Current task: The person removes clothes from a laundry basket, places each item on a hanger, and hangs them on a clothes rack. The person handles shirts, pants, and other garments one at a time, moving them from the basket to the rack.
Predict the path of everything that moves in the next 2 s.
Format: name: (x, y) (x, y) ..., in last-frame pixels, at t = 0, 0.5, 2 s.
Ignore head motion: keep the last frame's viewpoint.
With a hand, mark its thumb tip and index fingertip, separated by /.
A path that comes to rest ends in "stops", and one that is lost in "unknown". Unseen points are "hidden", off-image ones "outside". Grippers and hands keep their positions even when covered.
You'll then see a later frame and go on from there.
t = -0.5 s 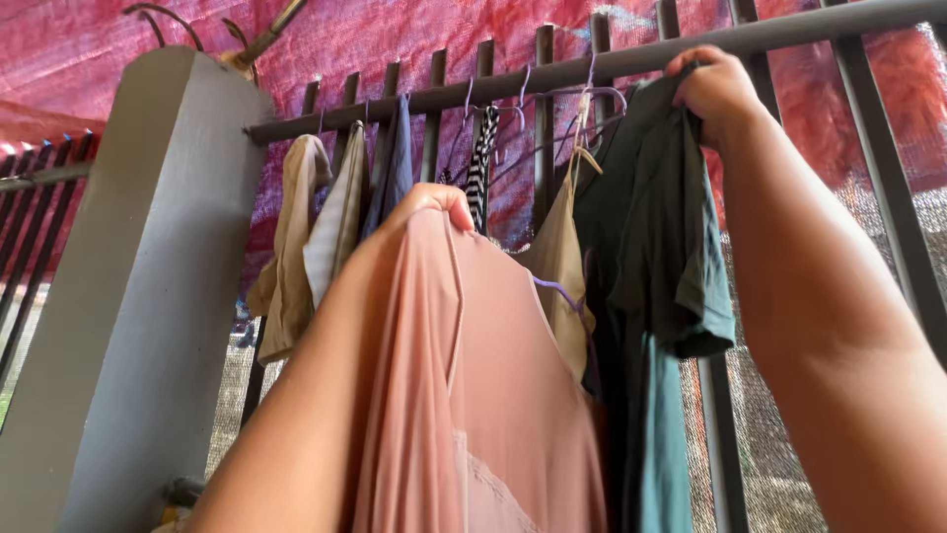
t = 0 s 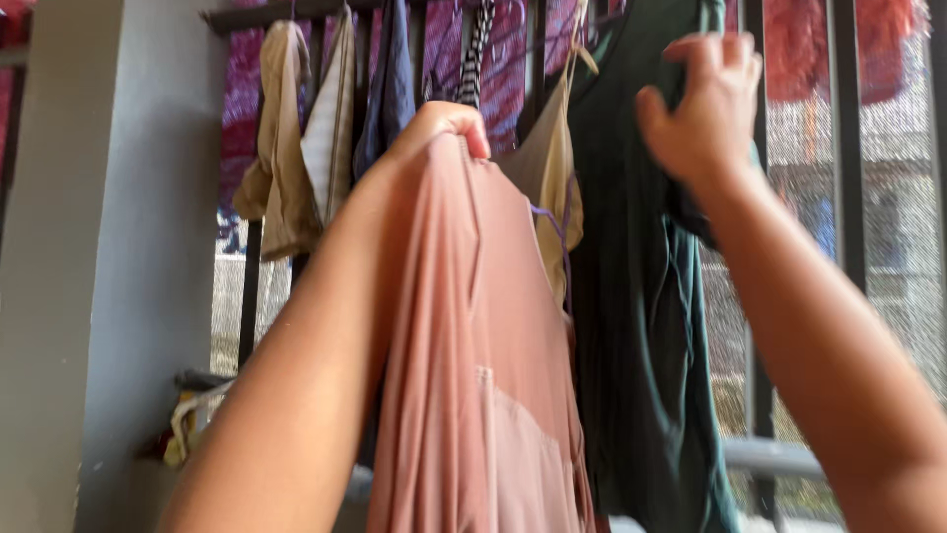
pink long-sleeved garment on a purple hanger: (481, 370) outside outside
dark green T-shirt on a hanger: (648, 266) (648, 266) (653, 302)
left hand: (492, 182)/(496, 191) (605, 374)/(634, 402) (721, 288)/(632, 234)
right hand: (664, 98)/(686, 55) (570, 508)/(582, 355) outside

